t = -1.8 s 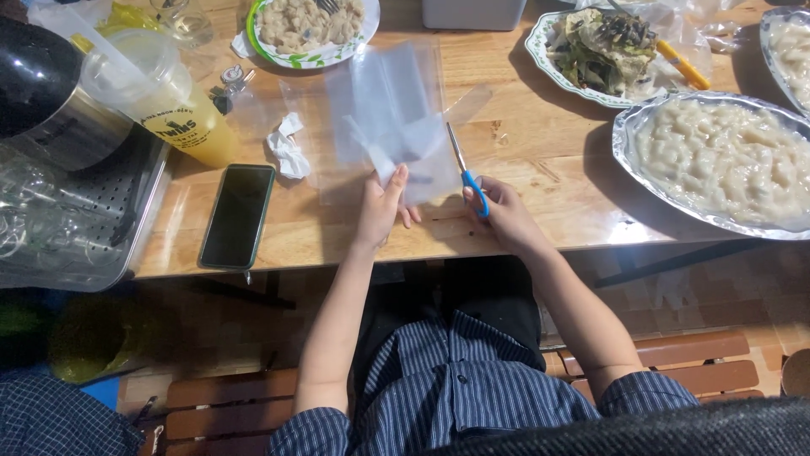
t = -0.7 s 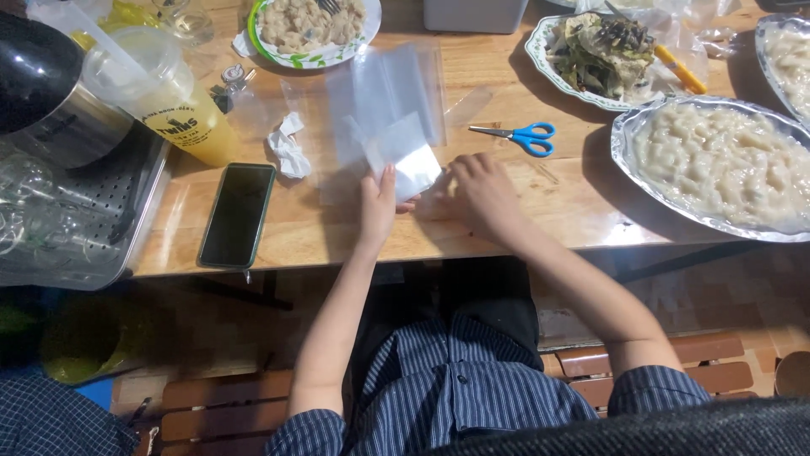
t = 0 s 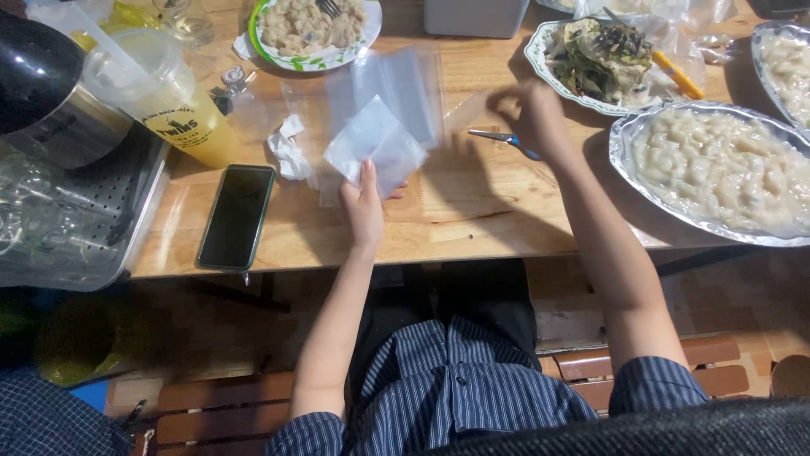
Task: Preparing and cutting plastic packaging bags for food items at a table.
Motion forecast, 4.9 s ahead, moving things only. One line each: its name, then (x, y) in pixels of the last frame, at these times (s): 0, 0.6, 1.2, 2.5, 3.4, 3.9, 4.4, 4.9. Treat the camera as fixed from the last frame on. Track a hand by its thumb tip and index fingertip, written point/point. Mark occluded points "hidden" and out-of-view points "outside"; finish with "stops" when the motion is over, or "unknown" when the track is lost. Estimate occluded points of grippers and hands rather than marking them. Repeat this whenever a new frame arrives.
small stack of cut plastic squares: (376, 148) (374, 149) (390, 156) (382, 209) (371, 202) (400, 108) (488, 96) (454, 126)
narrow clear plastic offcut: (466, 110) (460, 107) (478, 93) (247, 109) hidden hidden hidden hidden
left hand: (367, 160)/(381, 157) (364, 157)/(380, 162) (383, 164)/(395, 165) (382, 200)/(388, 199) (375, 195)/(370, 210) (387, 122)/(389, 114) (426, 105)/(437, 97) (435, 126)/(432, 114)
right hand: (493, 109)/(488, 105) (467, 118)/(473, 83) (478, 97)/(469, 94) (255, 130)/(235, 101) (258, 90)/(264, 63) (452, 52)/(401, 95) (501, 101)/(498, 100) (471, 129)/(468, 117)

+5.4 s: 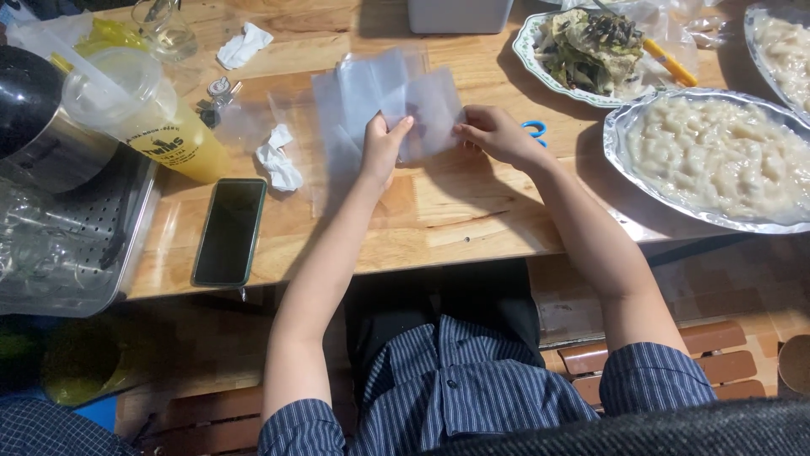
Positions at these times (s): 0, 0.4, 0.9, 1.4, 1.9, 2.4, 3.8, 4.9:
small stack of cut plastic squares: (424, 115) (480, 21) (465, 79) stops
single clear plastic sheet: (333, 198) (333, 198) (333, 198) (354, 188) (413, 117) (417, 117) (435, 111) (468, 80)
left hand: (409, 119)/(407, 110) (405, 112)/(408, 102) (377, 95)/(385, 90) (255, 88)/(269, 80) (369, 96)/(374, 94) (377, 98)/(380, 104) (414, 115)/(411, 110) (400, 102)/(397, 85)
right hand: (455, 128)/(460, 135) (511, 38)/(516, 57) (470, 124)/(465, 134) (373, 194)/(360, 169) (454, 104)/(472, 55) (455, 101)/(457, 106) (458, 103)/(450, 94) (477, 78)/(503, 60)

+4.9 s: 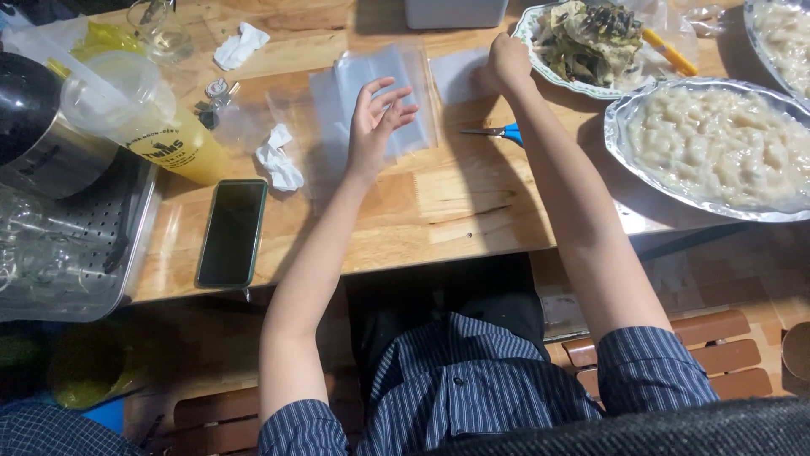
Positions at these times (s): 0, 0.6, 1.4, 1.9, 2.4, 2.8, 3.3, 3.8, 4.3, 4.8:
small stack of cut plastic squares: (462, 76) (459, 73) (477, 47) (494, 56) (495, 52) (464, 88) stops
single clear plastic sheet: hidden hidden hidden hidden hidden hidden (293, 128) (293, 128) (297, 124) (404, 97)
left hand: (398, 101)/(394, 83) (397, 100)/(400, 90) (431, 89)/(419, 67) (466, 76)/(465, 68) (456, 48)/(460, 55) (380, 52)/(378, 45) (329, 59)/(336, 53) (375, 139)/(339, 103) (351, 129)/(343, 121) (404, 43)/(389, 73)
right hand: (474, 73)/(500, 55) (479, 71)/(487, 57) (476, 46)/(489, 24) (490, 68)/(496, 47) (505, 32)/(503, 29) (511, 75)/(523, 90) (452, 148)/(480, 158) (450, 151)/(468, 161) (447, 150)/(467, 161) (426, 121)/(422, 59)

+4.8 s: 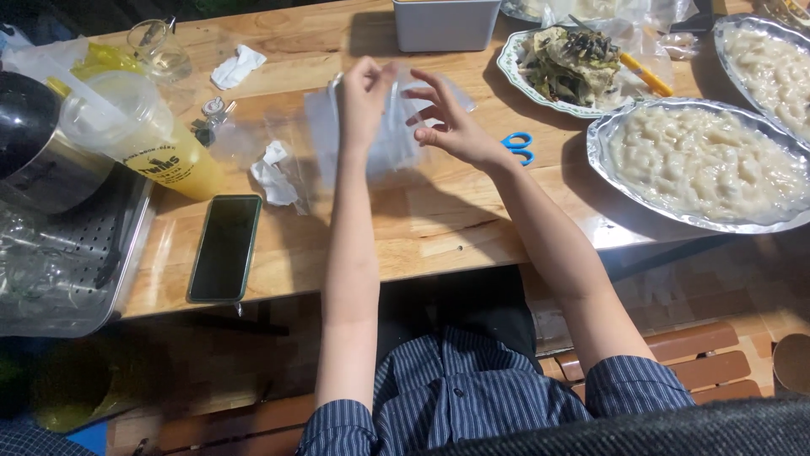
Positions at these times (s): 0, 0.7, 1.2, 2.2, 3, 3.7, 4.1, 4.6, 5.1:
small stack of cut plastic squares: (445, 98) (445, 98) (445, 98) (445, 98) (445, 98) (445, 98) (446, 98) (442, 92) (466, 92)
single clear plastic sheet: (395, 111) (435, 117) (459, 94) (460, 85) (479, 42) (443, 96) hidden hidden hidden
left hand: (396, 62)/(381, 89) (405, 92)/(384, 99) (334, 112)/(324, 101) (452, 97)/(441, 71) (372, 86)/(369, 85) (415, 110)/(398, 65) (411, 102)/(412, 97) (413, 101)/(405, 99) (426, 92)/(404, 74)
right hand: (416, 133)/(413, 76) (477, 66)/(474, 76) (492, 85)/(497, 53) (482, 63)/(485, 77) (511, 52)/(511, 58) (492, 93)/(472, 69) (471, 96)/(464, 89) (463, 104)/(454, 85) (459, 86)/(465, 83)

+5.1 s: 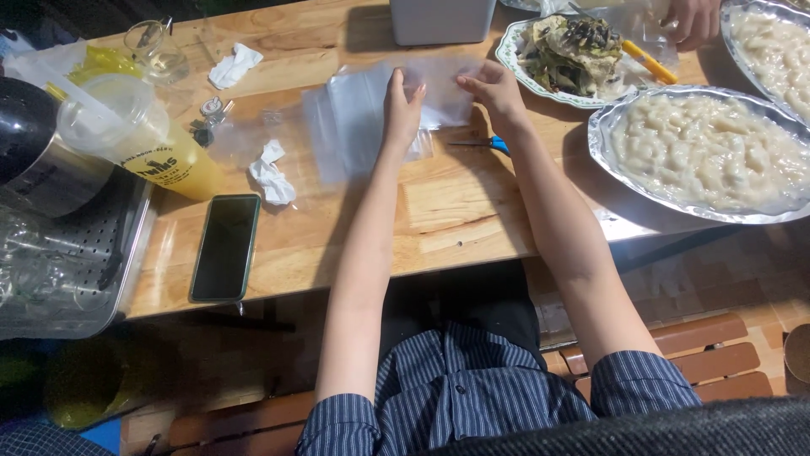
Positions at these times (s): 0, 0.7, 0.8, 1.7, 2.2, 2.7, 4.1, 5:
small stack of cut plastic squares: (445, 89) (466, 96) (466, 99) (468, 90) (463, 55) (446, 86) (449, 93) (460, 94)
left hand: (422, 86)/(400, 68) (434, 95)/(437, 79) (434, 94)/(437, 77) (447, 93)/(437, 77) (453, 85)/(440, 100) (430, 82)/(431, 78) (439, 82)/(430, 82) (446, 83)/(444, 80)
right hand: (455, 79)/(460, 76) (474, 89)/(482, 83) (475, 84)/(483, 78) (484, 80)/(486, 95) (486, 56)/(503, 83) (476, 48)/(495, 9) (482, 59)/(475, 68) (468, 71)/(469, 74)

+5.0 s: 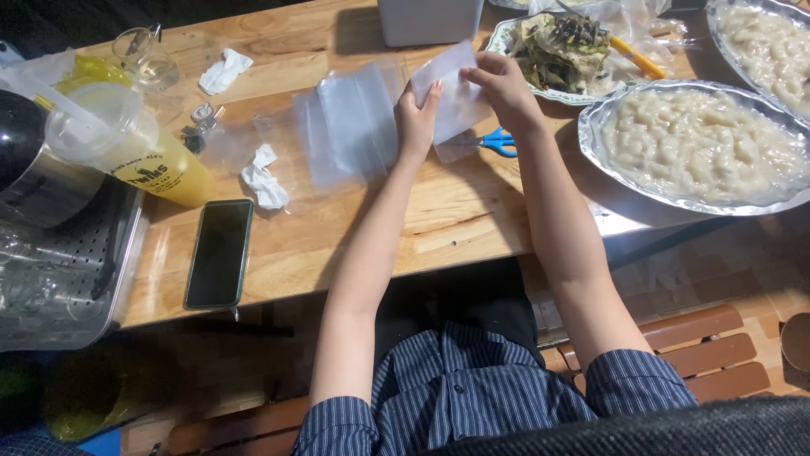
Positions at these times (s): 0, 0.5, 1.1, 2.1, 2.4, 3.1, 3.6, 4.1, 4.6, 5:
small stack of cut plastic squares: (451, 92) (457, 129) (462, 134) (445, 122) (444, 114) (429, 98) (408, 78) (439, 93) (432, 97) (419, 97)
left hand: (438, 82)/(435, 79) (447, 91)/(436, 113) (453, 112)/(438, 124) (443, 107)/(444, 111) (440, 99)/(444, 106) (416, 88)/(403, 110) (395, 73)/(400, 78) (423, 96)/(427, 92) (424, 88)/(429, 89) (412, 99)/(411, 105)
right hand: (459, 70)/(460, 73) (458, 99)/(461, 102) (458, 107)/(463, 111) (457, 90)/(457, 94) (459, 83)/(459, 91) (479, 56)/(477, 58) (497, 149)/(498, 143) (442, 103)/(509, 35) (467, 87)/(469, 91) (504, 109)/(500, 111)

